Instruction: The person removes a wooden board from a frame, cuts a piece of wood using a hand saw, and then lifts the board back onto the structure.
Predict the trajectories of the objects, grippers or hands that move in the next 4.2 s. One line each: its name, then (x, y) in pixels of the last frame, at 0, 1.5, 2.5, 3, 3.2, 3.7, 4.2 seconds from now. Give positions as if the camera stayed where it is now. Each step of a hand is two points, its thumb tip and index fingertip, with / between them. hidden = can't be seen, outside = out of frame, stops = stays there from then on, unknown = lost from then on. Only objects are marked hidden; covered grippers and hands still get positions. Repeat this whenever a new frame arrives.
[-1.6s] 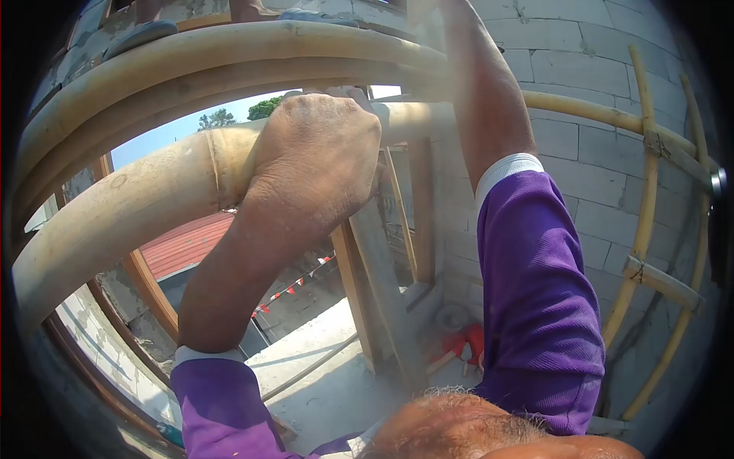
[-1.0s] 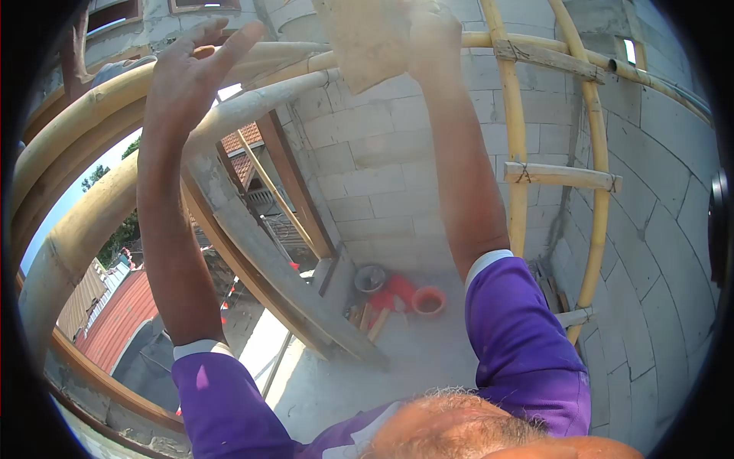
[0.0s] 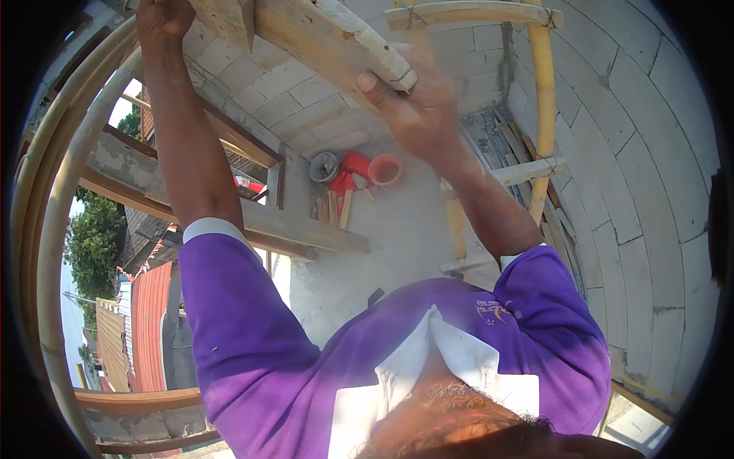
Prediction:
long wooden board with cleats: (292, 32) (480, 109) (570, 254) (578, 269) (590, 308) (586, 435) outside
left hand: outside outside outside (534, 50)/(582, 56) (577, 91)/(610, 91) (661, 253)/(675, 204) (681, 183)/(699, 185)
right hand: (356, 78)/(369, 51) (513, 271)/(530, 254) (534, 374)/(555, 362) (542, 404)/(562, 401) (545, 422)/(563, 419) outside outside

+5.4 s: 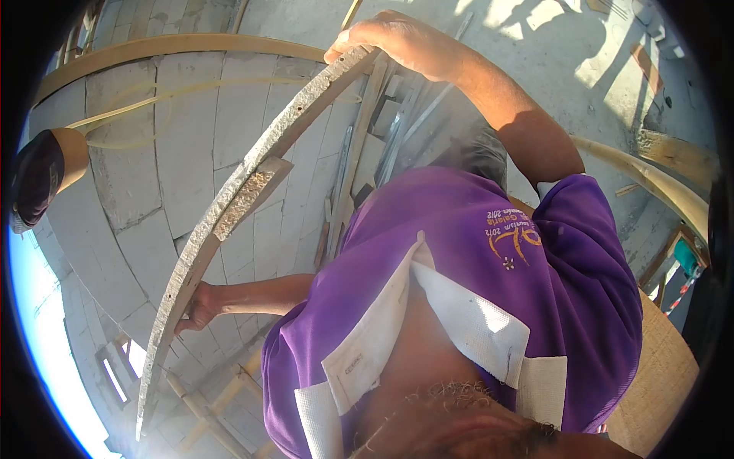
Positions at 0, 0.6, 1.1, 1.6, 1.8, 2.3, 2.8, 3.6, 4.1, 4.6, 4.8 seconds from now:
long wooden board with cleats: (212, 229) (210, 248) (224, 210) (234, 215) (227, 229) (231, 224) (231, 226) (291, 242) (351, 235) (438, 171) (469, 127)
left hand: (172, 332)/(160, 314) (188, 306)/(175, 281) (201, 249)/(195, 212) (215, 232)/(216, 191) (218, 240)/(219, 199) (228, 248)/(232, 203) (243, 250)/(246, 205) (286, 248)/(307, 215) (344, 239)/(372, 197) (412, 187)/(438, 160) (431, 163)/(454, 134)
right hand: (354, 51)/(335, 59) (403, 42)/(370, 9) (427, 46)/(396, 1) (424, 56)/outside (418, 44)/outside (382, 48)/outside outside (554, 258)/(563, 226) (692, 285)/(707, 261) (676, 154)/(668, 125) (648, 63)/(629, 37)

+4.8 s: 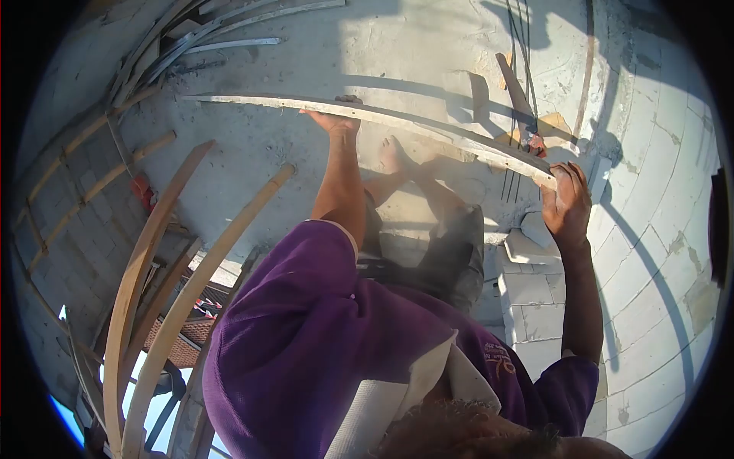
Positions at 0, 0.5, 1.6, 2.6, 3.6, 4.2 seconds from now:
long wooden board with cleats: (367, 115) (396, 77) (440, 75) (430, 77) (423, 86) (433, 94)
hand saw with red handle: (521, 108) (521, 108) (521, 108) (525, 121) (531, 121) (545, 183)
left hand: (296, 116)/(335, 102) (305, 87)/(333, 70) (421, 75)/(424, 64) (420, 77)/(423, 70) (425, 101)/(435, 78) (481, 100)/(473, 81)
right hand: (549, 184)/(554, 168) (510, 98)/(515, 90) (506, 97)/(522, 85) (536, 157)/(543, 158) (551, 144)/(549, 142) (528, 209)/(534, 212)

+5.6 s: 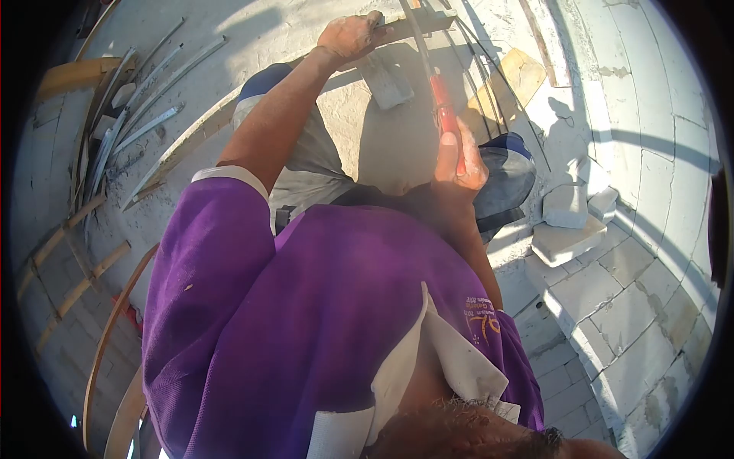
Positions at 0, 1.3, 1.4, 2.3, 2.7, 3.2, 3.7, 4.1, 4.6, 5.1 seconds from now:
long wooden board with cleats: (287, 71) (269, 73) (269, 73) (279, 64) (283, 64) (280, 62) (285, 57) (282, 63) (283, 64) (301, 79)
hand saw with red handle: (431, 71) (425, 64) (425, 63) (425, 58) (414, 39) (424, 53) (434, 77) (435, 77) (424, 51) (430, 49)
left hand: (390, 29)/(376, 22) (374, 28)/(373, 19) (373, 29)/(373, 19) (387, 22)/(375, 14) (387, 25)/(375, 16) (386, 23)/(371, 16) (386, 19)/(370, 13) (387, 25)/(371, 17) (389, 27)/(373, 17) (374, 34)/(368, 15)
right hand: (444, 134)/(456, 118) (442, 128)/(452, 113) (442, 127)/(452, 112) (445, 123)/(455, 107) (428, 92)/(440, 76) (439, 112)/(449, 96) (446, 145)/(457, 130) (451, 141)/(460, 125) (439, 113)/(448, 100) (444, 102)/(456, 86)

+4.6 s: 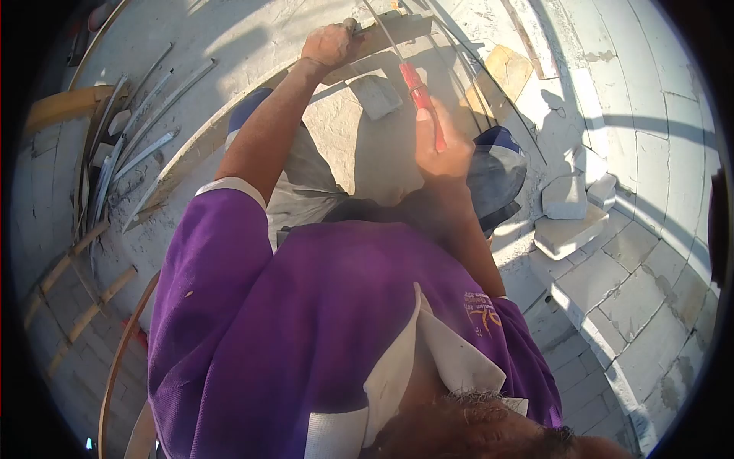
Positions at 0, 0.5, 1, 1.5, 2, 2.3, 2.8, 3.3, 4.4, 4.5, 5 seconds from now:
long wooden board with cleats: (270, 84) (290, 99) (322, 92) (288, 96) (295, 97) (301, 100) (292, 110) (295, 105) stops
hand saw with red handle: (401, 60) (405, 58) (391, 44) (414, 42) (436, 50) (408, 53) (393, 57) (412, 66) (394, 56) (393, 57) (390, 65)
left hand: (369, 38)/(352, 29) (355, 46)/(347, 28) (366, 52)/(359, 43) (270, 94)/(255, 91) (272, 97)/(249, 97) (281, 103)/(261, 107) (304, 103)/(283, 91) (302, 108)/(277, 90) (302, 103)/(284, 90) stops
right hand: (422, 120)/(430, 105) (424, 109)/(434, 92) (402, 74)/(406, 69) (427, 64)/(428, 63) (456, 76)/(456, 75) (430, 77)/(433, 75) (415, 83)/(419, 78) (442, 109)/(446, 101) (419, 86)/(420, 82) (419, 86)/(421, 82) (415, 95)/(418, 90)

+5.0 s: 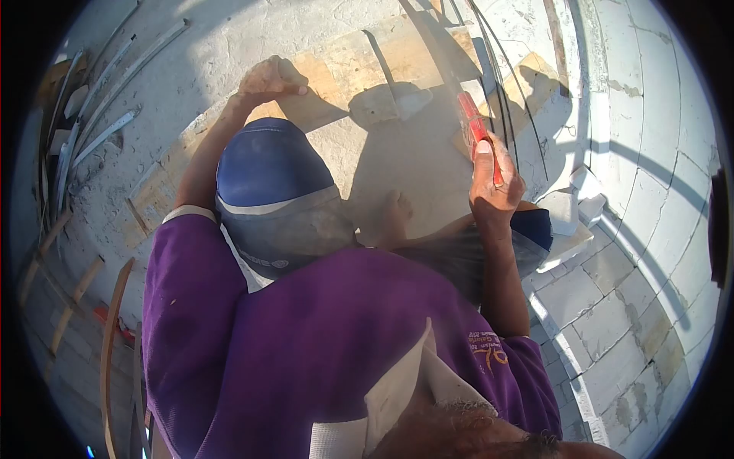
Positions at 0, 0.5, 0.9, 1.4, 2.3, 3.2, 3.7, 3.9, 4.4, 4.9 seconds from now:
long wooden board with cleats: (296, 98) (311, 93) (300, 93) stops
hand saw with red handle: (456, 87) (464, 92) (470, 94) (458, 93) (463, 81) (474, 114) (478, 95) (462, 65) (470, 83) (461, 64)
left hand: (303, 89)/(278, 66) (300, 93)/(279, 63) (397, 35)/(355, 12) (394, 58)/(358, 26) (394, 55)/(360, 27) (381, 49)/(362, 27) (380, 49)/(362, 26) (383, 52)/(366, 29) (386, 48)/(367, 26) (394, 61)/(331, 39)
right hand: (484, 145)/(483, 132) (486, 142)/(486, 130) (489, 141)/(484, 129) (479, 146)/(480, 132) (489, 135)/(488, 121) (491, 167)/(495, 149) (501, 148)/(500, 130) (480, 105)/(481, 98) (487, 148)/(489, 134) (473, 102)/(471, 91)

